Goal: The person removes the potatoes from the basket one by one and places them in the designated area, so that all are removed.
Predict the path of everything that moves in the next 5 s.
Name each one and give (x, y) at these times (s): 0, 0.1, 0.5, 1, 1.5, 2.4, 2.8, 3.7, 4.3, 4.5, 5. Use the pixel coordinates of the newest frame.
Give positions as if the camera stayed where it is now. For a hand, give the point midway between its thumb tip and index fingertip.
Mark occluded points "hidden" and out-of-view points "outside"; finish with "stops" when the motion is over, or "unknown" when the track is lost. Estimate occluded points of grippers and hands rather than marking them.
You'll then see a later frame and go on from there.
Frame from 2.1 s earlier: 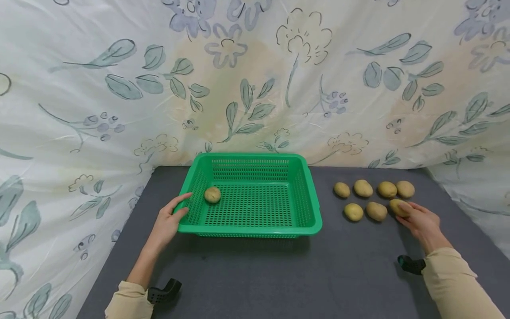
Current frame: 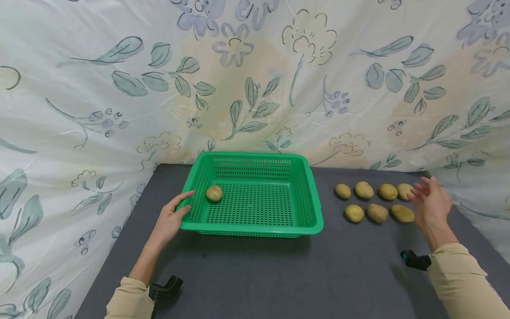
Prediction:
right hand: (431, 178) (431, 176) (423, 165) (413, 155) (396, 141) (354, 133) (342, 131) (316, 133) (301, 132) (294, 131) (273, 136)

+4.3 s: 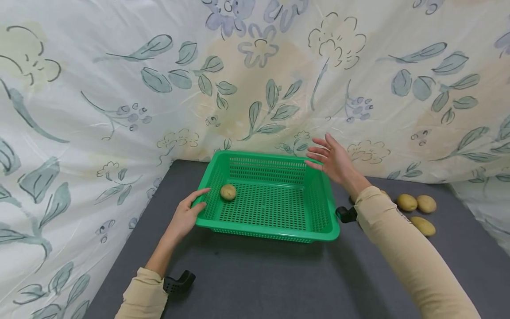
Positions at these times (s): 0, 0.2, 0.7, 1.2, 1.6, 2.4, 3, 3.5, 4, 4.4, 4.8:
round pale yellow potato: (228, 192) (228, 192) (228, 192) (228, 192) (228, 192) (228, 192) (228, 192) (228, 191) (228, 190) (229, 190) (234, 178)
right hand: (321, 136) (313, 134) (292, 138) (277, 144) (263, 149) (246, 159) (229, 177) (227, 185) (227, 186) (227, 187) (233, 174)

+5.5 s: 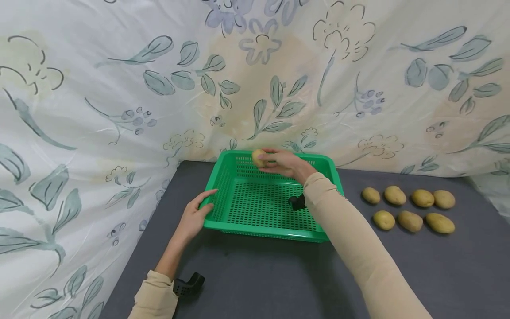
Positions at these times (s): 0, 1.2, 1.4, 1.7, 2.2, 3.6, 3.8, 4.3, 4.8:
round pale yellow potato: (260, 158) (300, 152) (308, 152) (320, 152) (350, 156) (420, 179) (431, 183) (461, 198) (479, 211)
right hand: (262, 153) (302, 147) (311, 147) (323, 146) (353, 150) (428, 175) (438, 179) (466, 194) (486, 206)

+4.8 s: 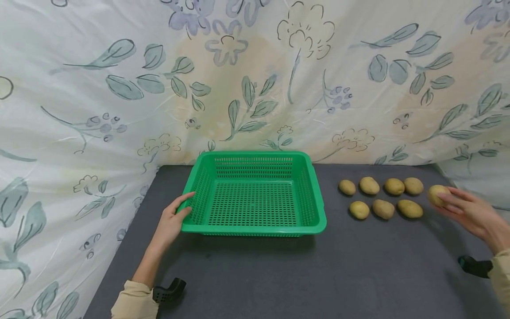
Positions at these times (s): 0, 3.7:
round pale yellow potato: (439, 196) (436, 215)

